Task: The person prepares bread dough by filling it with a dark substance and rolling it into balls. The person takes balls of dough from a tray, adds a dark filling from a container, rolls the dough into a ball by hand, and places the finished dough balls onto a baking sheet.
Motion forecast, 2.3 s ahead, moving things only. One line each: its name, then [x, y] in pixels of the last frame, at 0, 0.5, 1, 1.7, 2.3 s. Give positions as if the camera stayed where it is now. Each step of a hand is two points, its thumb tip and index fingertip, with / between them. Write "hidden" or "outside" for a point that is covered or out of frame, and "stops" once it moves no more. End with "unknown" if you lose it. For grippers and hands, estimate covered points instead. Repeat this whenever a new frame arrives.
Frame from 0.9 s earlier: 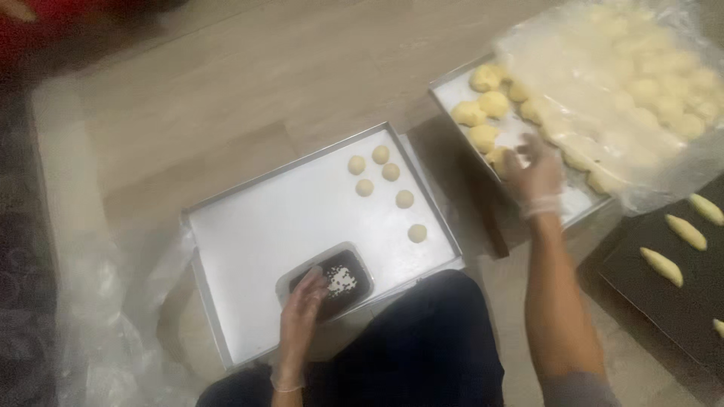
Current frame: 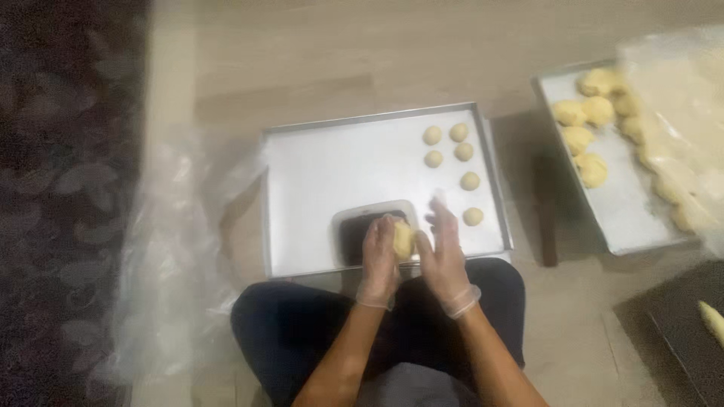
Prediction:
yellow dough ball: [402, 240] [389, 247] [388, 259] [338, 231] [344, 241]
left hand: [387, 216]/[399, 219] [361, 213]/[379, 221] [360, 216]/[387, 219] [357, 239]/[335, 219] [358, 246]/[338, 225]
right hand: [421, 229]/[430, 200] [394, 241]/[397, 227] [387, 246]/[382, 245] [389, 253]/[374, 231] [366, 240]/[370, 235]

